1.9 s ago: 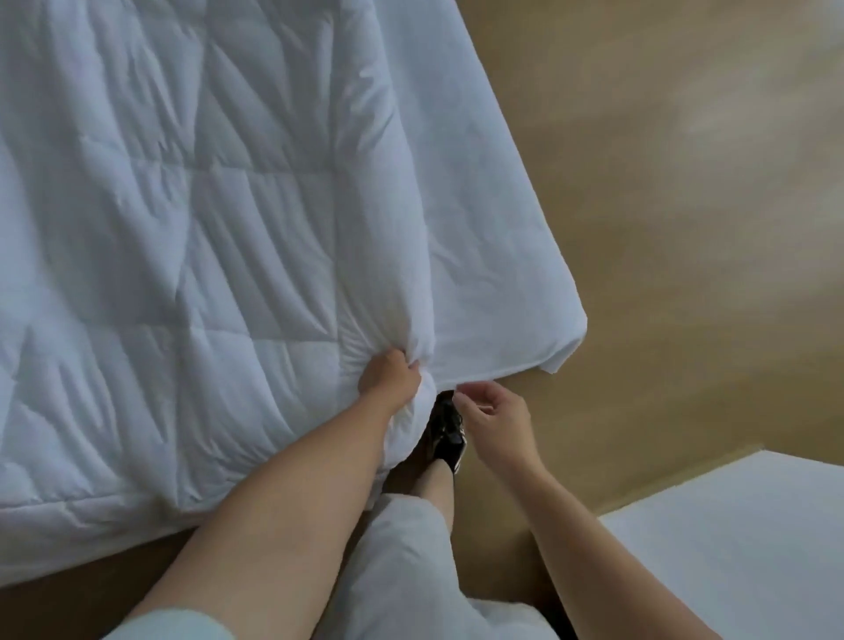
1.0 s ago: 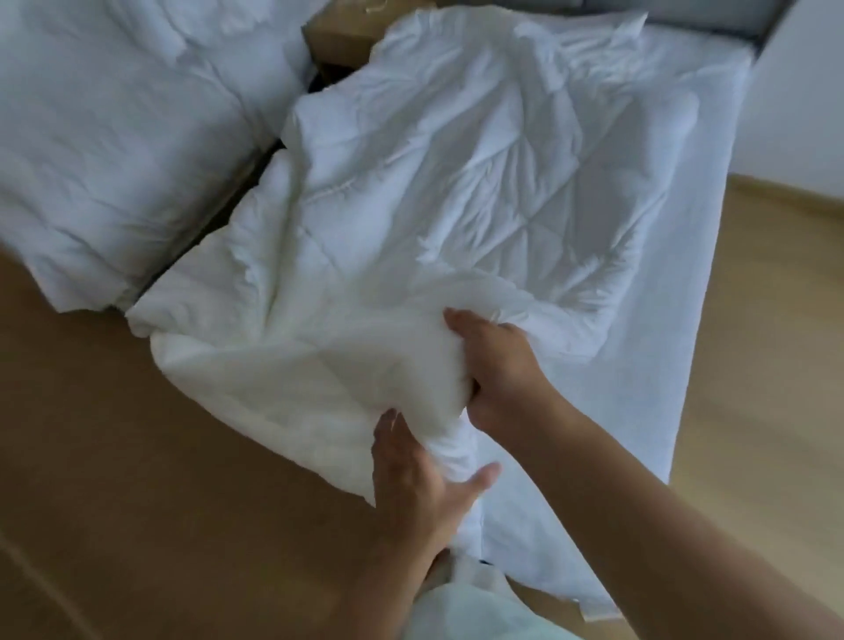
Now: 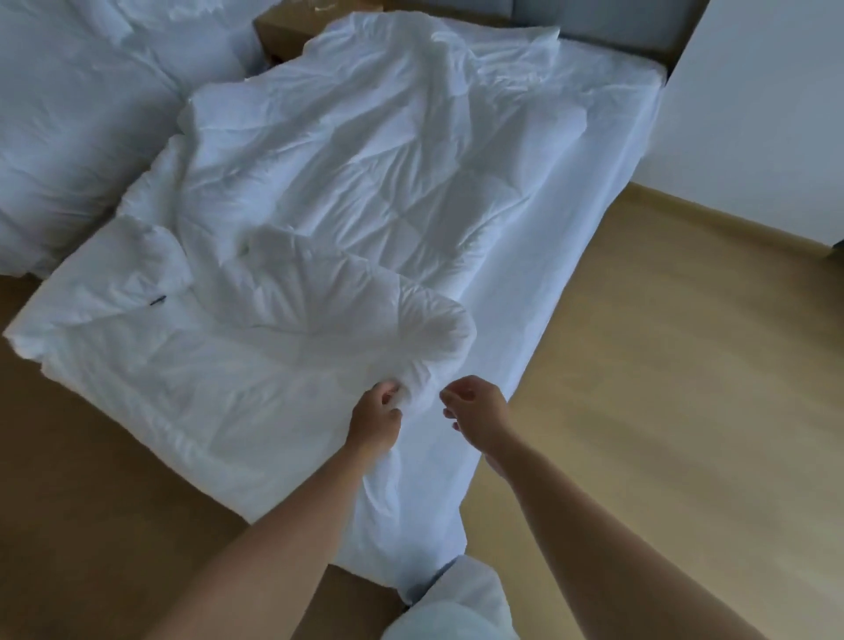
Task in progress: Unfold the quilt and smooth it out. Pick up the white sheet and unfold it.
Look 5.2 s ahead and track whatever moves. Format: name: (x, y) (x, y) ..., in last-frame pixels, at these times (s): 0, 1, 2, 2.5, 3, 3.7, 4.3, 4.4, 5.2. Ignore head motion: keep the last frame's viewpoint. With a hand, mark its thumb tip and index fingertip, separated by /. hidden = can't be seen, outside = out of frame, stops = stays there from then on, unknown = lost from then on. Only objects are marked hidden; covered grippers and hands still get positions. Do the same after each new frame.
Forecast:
white quilt: (330, 244) (394, 134) (498, 14) outside outside outside outside outside outside
white sheet with orange lettering: (514, 50) (514, 50) (514, 50) (514, 50) (514, 50) (514, 50) (516, 33) (519, 18) outside
left hand: (391, 417)/(400, 393) (523, 172)/(491, 184) (602, 61)/(604, 60) (603, 51)/(593, 61) (561, 58)/(544, 50) (568, 59)/(552, 75) (543, 41)/(525, 54) (547, 23)/(525, 36) outside
right hand: (443, 394)/(443, 394) (559, 152)/(558, 165) (604, 19)/(605, 6) (580, 31)/(573, 43) (584, 41)/(577, 64) (560, 36)/(562, 15) (539, 9)/(542, 14) outside outside

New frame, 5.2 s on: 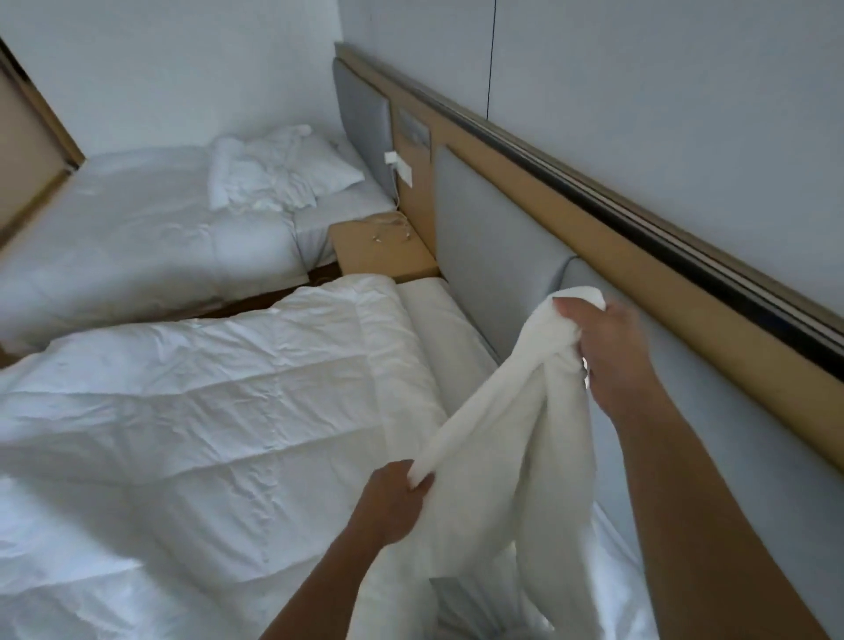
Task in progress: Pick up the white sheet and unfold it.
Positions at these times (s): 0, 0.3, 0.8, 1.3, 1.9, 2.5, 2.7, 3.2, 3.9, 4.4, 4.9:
white sheet with orange lettering: (514, 455) (500, 461) (423, 454) (456, 438) (514, 437) (444, 463) (452, 454) (458, 435) (433, 445) (427, 450) (511, 376)
left hand: (430, 471)/(423, 484) (431, 398)/(446, 404) (415, 258)/(417, 250) (510, 534)/(479, 409) (479, 363)/(502, 382) (412, 280)/(431, 302) (395, 279)/(412, 296) (399, 299)/(413, 308) (406, 301)/(424, 320) (393, 307)/(416, 329) (381, 193)/(389, 221)
right hand: (559, 300)/(555, 317) (575, 320)/(574, 335) (426, 389)/(429, 414) (491, 235)/(474, 240) (535, 229)/(515, 226) (503, 396)/(513, 427) (526, 358)/(533, 393) (555, 309)/(554, 324) (484, 333)/(498, 347) (421, 364)/(425, 363) (746, 11)/(729, 56)

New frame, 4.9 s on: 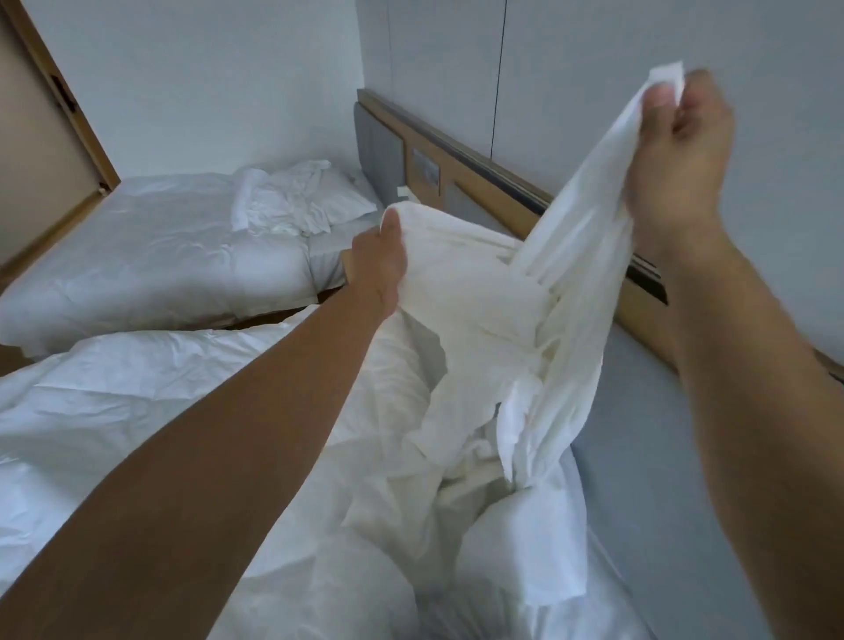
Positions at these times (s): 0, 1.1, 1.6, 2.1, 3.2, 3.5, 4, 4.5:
white sheet with orange lettering: (494, 363) (510, 403) (510, 417) (530, 440) (477, 431) (437, 431) (419, 454) (405, 472)
left hand: (392, 209)/(398, 235) (575, 107)/(587, 133) (502, 157)/(509, 172) (613, 287)/(595, 287) (520, 213)/(520, 238) (476, 219)/(479, 273) (390, 270)/(417, 315) (341, 394)/(325, 391)
right hand: (659, 83)/(649, 113) (538, 312)/(552, 315) (606, 412)/(612, 429) (591, 252)/(617, 274) (506, 244)/(499, 224) (437, 294)/(428, 254) (427, 317)/(434, 319) (497, 516)/(501, 494)

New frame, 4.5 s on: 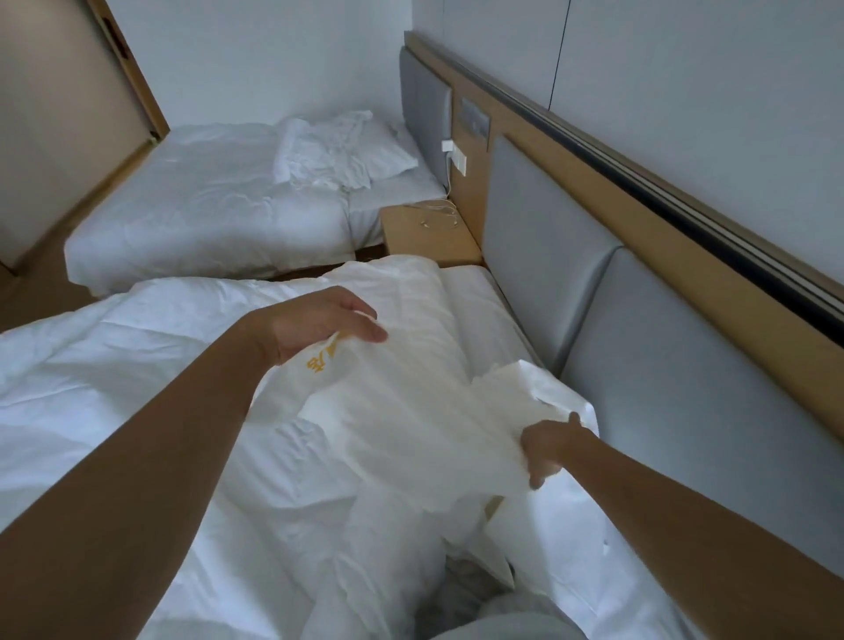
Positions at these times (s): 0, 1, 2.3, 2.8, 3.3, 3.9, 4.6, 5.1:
white sheet with orange lettering: (442, 429) (472, 442) (471, 453) (508, 367) (512, 178) (432, 295) (520, 566) outside
left hand: (385, 347)/(369, 342) (428, 402)/(450, 394) (542, 497)/(534, 510) (520, 384)/(514, 404) (499, 195)/(501, 207) (392, 283)/(399, 323) (698, 479)/(710, 505) outside
right hand: (530, 481)/(535, 460) (506, 444)/(520, 450) (487, 427)/(491, 382) (514, 220)/(516, 222) outside (432, 367)/(463, 376) outside/(724, 546) outside

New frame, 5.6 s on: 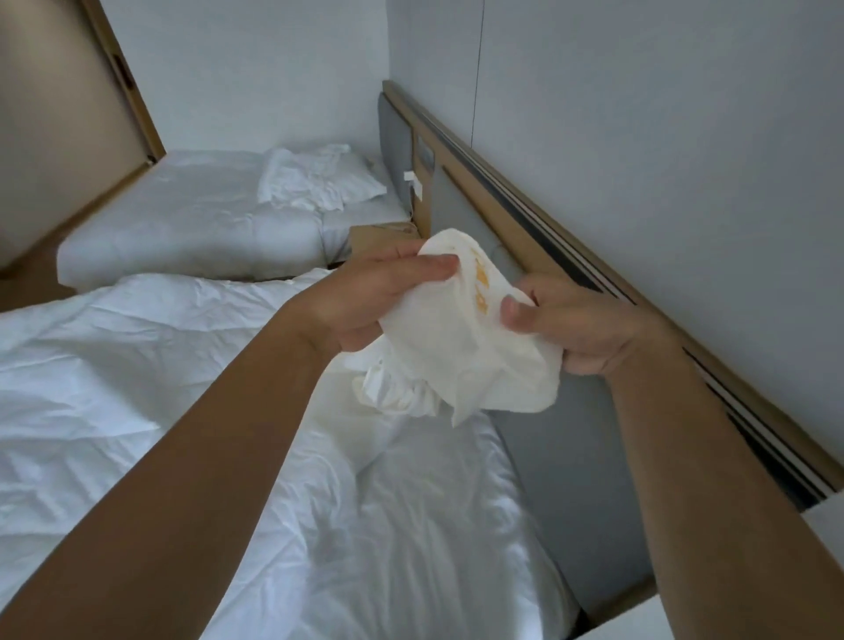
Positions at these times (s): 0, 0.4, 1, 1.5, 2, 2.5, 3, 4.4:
white sheet with orange lettering: (448, 350) (368, 324) (358, 301) (375, 304) (386, 303) (389, 299) (387, 295) (405, 282)
left hand: (450, 267)/(468, 273) (395, 313)/(418, 273) (371, 218)/(385, 231) (376, 255)/(386, 258) (377, 265)/(392, 270) (392, 276)/(401, 269) (379, 262)/(394, 269) (404, 302)/(427, 281)
right hand: (499, 319)/(465, 336) (395, 173)/(388, 206) (369, 265)/(370, 265) (381, 274)/(377, 278) (389, 263)/(389, 263) (397, 258)/(393, 256) (399, 299)/(391, 286) (407, 241)/(401, 232)

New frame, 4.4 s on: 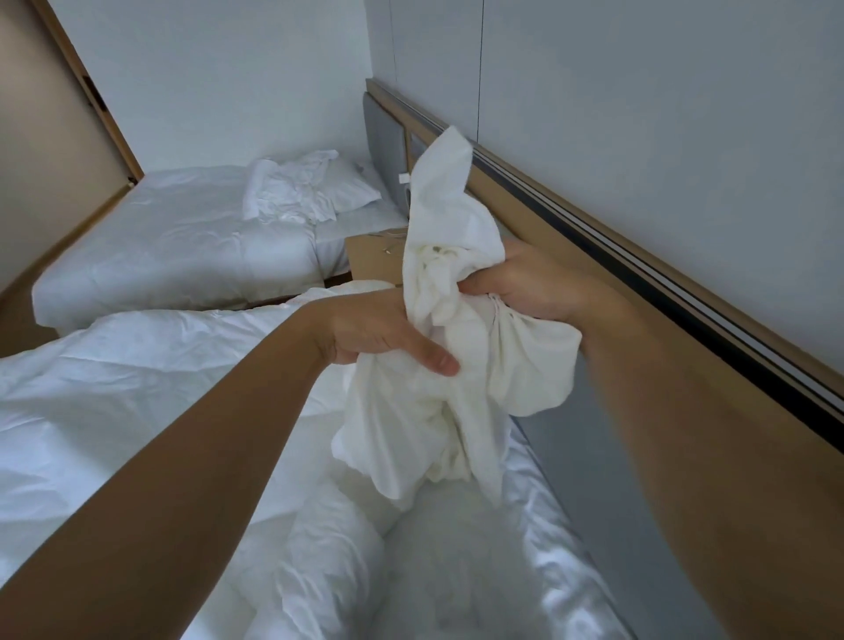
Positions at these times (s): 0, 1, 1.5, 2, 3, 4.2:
white sheet with orange lettering: (448, 343) (458, 331) (460, 328) (465, 348) (462, 343) (446, 342)
left hand: (451, 374)/(479, 339) (443, 390)/(479, 355) (399, 286)/(432, 272) (421, 356)/(461, 339) (467, 375)/(479, 332) (411, 295)/(442, 264)
right hand: (445, 283)/(437, 272) (482, 269)/(495, 279) (479, 279)/(457, 275) (469, 310)/(465, 298) (467, 300)/(469, 286) (458, 378)/(428, 343)

